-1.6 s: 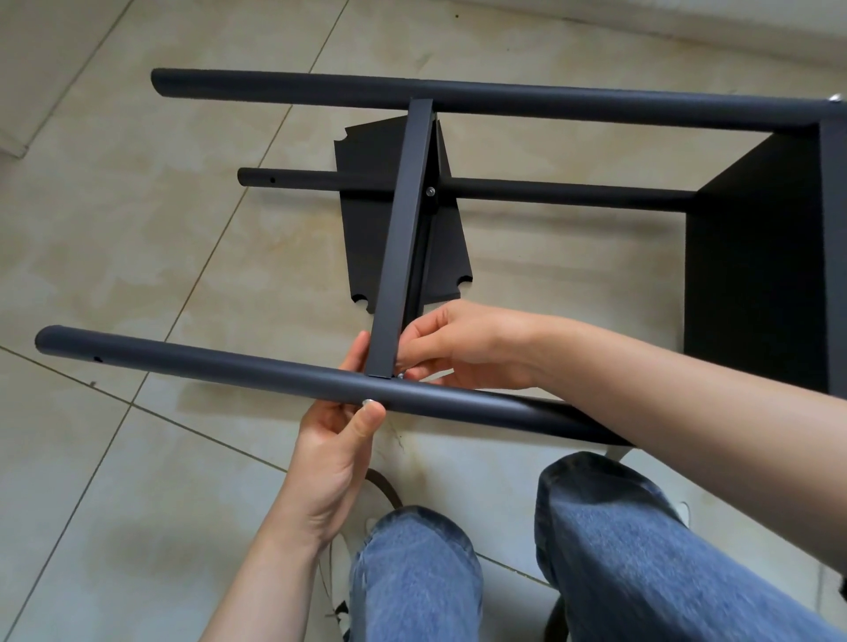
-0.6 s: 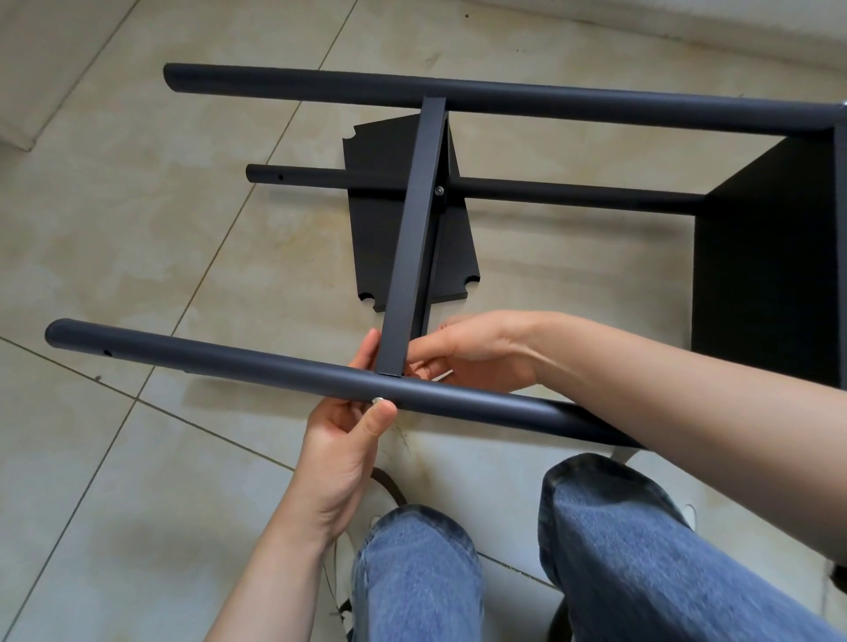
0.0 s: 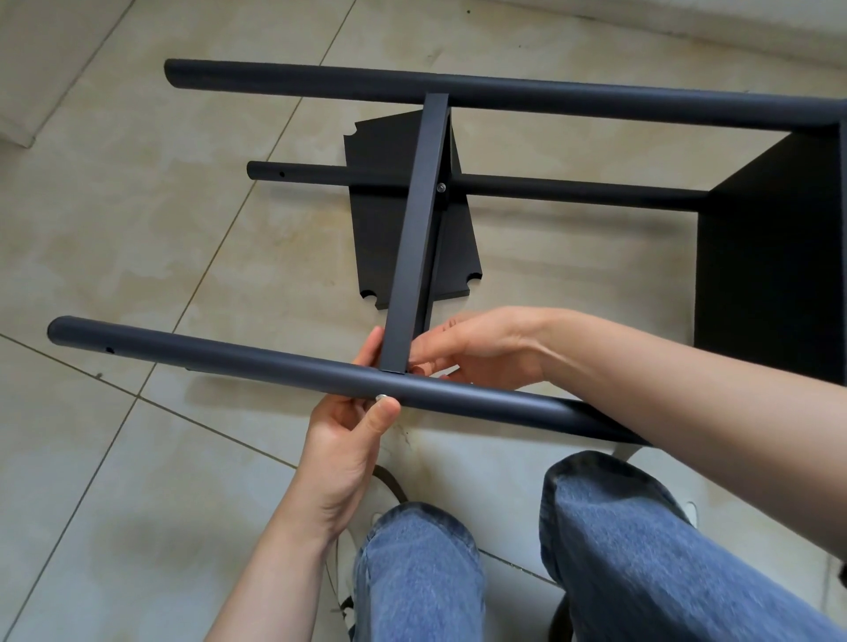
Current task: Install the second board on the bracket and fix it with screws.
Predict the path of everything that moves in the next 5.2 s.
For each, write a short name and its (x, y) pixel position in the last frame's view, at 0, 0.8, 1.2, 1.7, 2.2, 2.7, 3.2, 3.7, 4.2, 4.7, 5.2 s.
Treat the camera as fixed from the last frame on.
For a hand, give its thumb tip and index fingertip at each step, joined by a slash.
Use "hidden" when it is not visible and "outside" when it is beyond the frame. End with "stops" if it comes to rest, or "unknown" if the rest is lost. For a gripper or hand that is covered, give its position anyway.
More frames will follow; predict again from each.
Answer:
left hand: (417, 393)/(391, 333) (424, 400)/(390, 331) (425, 399)/(391, 329) (426, 394)/(392, 327) (425, 396)/(395, 326) (423, 395)/(393, 327) (422, 393)/(393, 326) (422, 389)/(393, 326) (422, 391)/(393, 325) (425, 397)/(393, 332) (412, 377)/(414, 365)
right hand: (398, 364)/(408, 378) (403, 361)/(411, 381) (408, 362)/(414, 374) (396, 360)/(409, 377) (408, 366)/(417, 376) (403, 361)/(410, 374) (401, 358)/(397, 363) (412, 362)/(412, 380) (407, 359)/(411, 373) (410, 352)/(411, 381) (454, 369)/(432, 371)

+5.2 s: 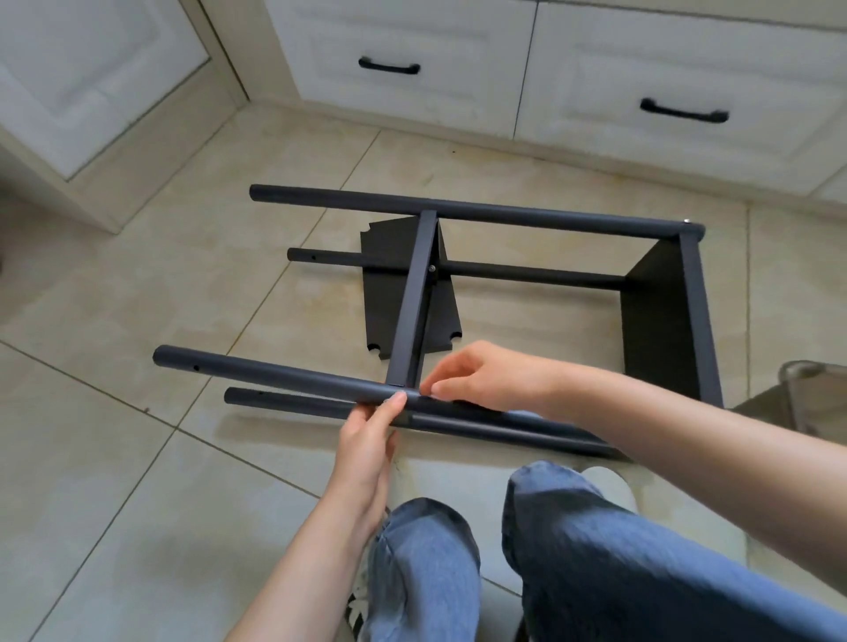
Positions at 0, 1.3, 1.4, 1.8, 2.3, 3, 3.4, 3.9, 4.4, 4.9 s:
black metal shelf rack: (418, 307) (419, 301) (418, 294) (411, 224) (479, 137) (691, 184) (754, 175) (731, 209) (733, 229) outside
left hand: (402, 395)/(404, 387) (412, 373)/(388, 372) (409, 368)/(383, 362) (384, 321)/(357, 300) (396, 269)/(366, 189) (540, 278)/(555, 155) (562, 248)/(573, 117) (530, 274)/(521, 159) (533, 284)/(531, 230) (782, 383)/(830, 325)
right hand: (431, 386)/(416, 390) (521, 210)/(510, 207) (528, 201)/(517, 198) (565, 149)/(556, 137) (691, 183)/(693, 85) outside outside (846, 391)/outside outside outside

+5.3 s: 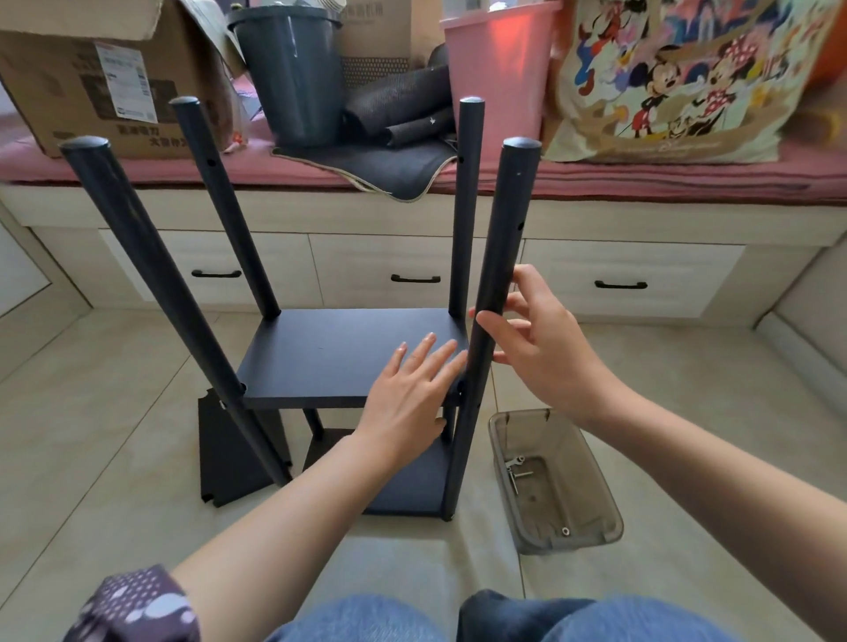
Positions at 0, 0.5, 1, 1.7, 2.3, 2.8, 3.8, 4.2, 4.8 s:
translucent plastic hardware bin: (556, 479) (556, 479) (556, 479) (556, 479) (556, 479) (550, 484) (514, 510) stops
left hand: (442, 405)/(463, 339) (429, 389)/(456, 338) (455, 425)/(453, 350) (459, 417)/(437, 365) (458, 403)/(437, 362) (454, 403)/(434, 362) (454, 401)/(436, 367) (454, 404)/(435, 363) (460, 412)/(437, 357)
right hand: (483, 311)/(482, 281) (467, 310)/(471, 280) (446, 315)/(453, 285) (449, 324)/(448, 309) (539, 480)/(538, 477) (514, 515)/(511, 521) (483, 502)/(475, 485) (493, 516)/(494, 506) (477, 433)/(481, 427)

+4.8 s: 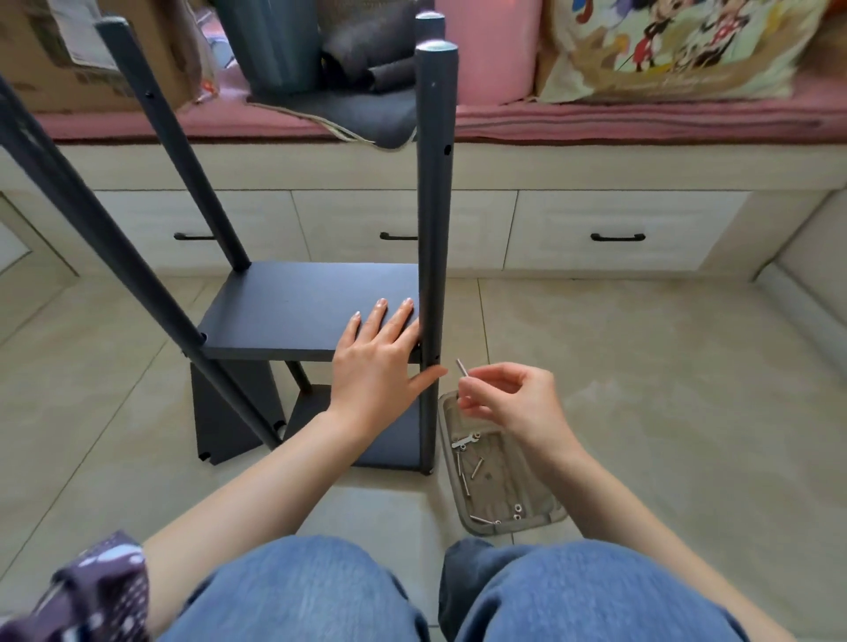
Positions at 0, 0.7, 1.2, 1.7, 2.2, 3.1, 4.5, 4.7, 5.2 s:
silver bolt: (463, 369) (445, 366) (441, 364) (433, 362) stops
left hand: (442, 364)/(419, 309) (440, 364)/(419, 309) (439, 364)/(419, 312) (437, 365)/(417, 316) (437, 364)/(416, 305) (414, 346)/(429, 355) (411, 338)/(425, 348) stops
right hand: (458, 383)/(463, 377) (443, 376)/(446, 373) (438, 368)/(442, 367) (434, 359)/(441, 363) (429, 357)/(446, 363) (437, 366)/(442, 366) (435, 365)/(447, 371) (438, 369)/(449, 373) (431, 366)/(442, 363)

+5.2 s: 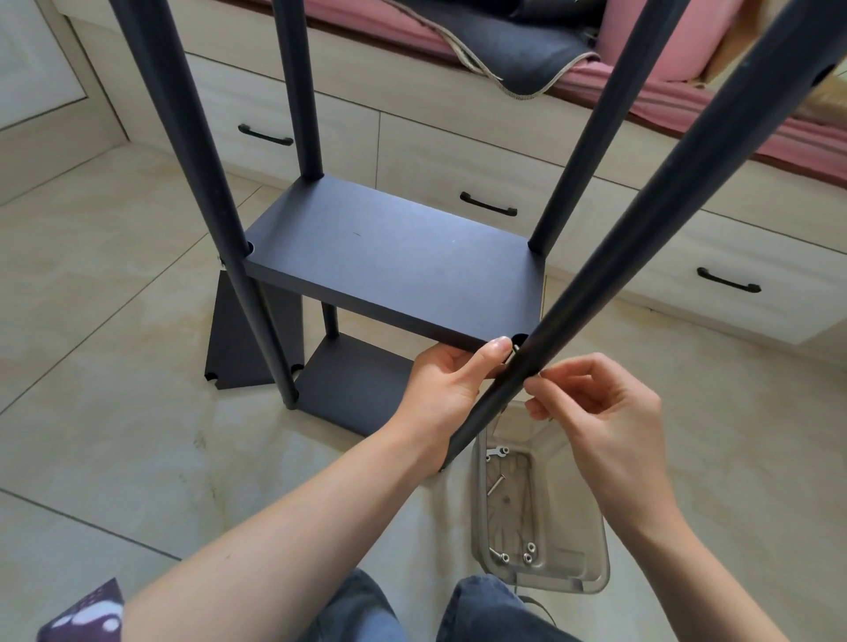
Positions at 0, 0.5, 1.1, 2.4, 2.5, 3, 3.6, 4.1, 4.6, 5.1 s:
left hand: (501, 335)/(514, 349) (502, 342)/(513, 359) (501, 342)/(510, 350) (501, 346)/(508, 352) (499, 347)/(506, 352) (501, 346)/(508, 351) (501, 348)/(513, 360) (501, 349)/(515, 364) (499, 351)/(516, 367) (498, 347)/(509, 351)
right hand: (528, 384)/(546, 386) (521, 381)/(538, 389) (521, 381)/(539, 385) (533, 383)/(541, 390) (535, 383)/(544, 390) (529, 382)/(545, 384) (533, 387)/(536, 360) (525, 388)/(531, 349) (525, 386)/(532, 352) (520, 379)/(531, 337)

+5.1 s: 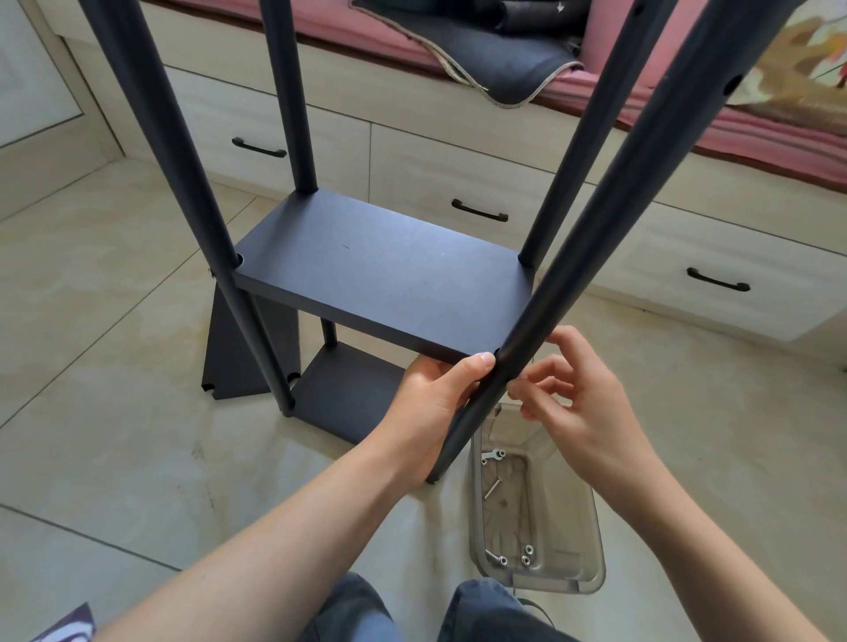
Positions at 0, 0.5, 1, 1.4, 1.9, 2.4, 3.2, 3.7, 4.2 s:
black metal shelf rack: (386, 275) (383, 273) (380, 267) (384, 268) (383, 268) (386, 266) (399, 275) (411, 276) (420, 276)
translucent plastic hardware bin: (536, 499) (536, 499) (536, 499) (536, 499) (536, 499) (536, 499) (595, 467) (584, 467) (584, 467)
left hand: (485, 351)/(497, 355) (488, 348)/(444, 338) (518, 389)/(494, 315) (517, 372)/(501, 310) (507, 372)/(487, 314) (504, 371)/(484, 315) (515, 372)/(488, 325) (524, 370)/(493, 325) (523, 363)/(495, 336)
right hand: (507, 382)/(515, 341) (505, 379)/(493, 319) (507, 377)/(490, 328) (514, 307)/(488, 329) (526, 348)/(501, 369) (458, 516)/(468, 445) (538, 441)/(544, 431) (585, 510)/(581, 507) (565, 497)/(570, 491)

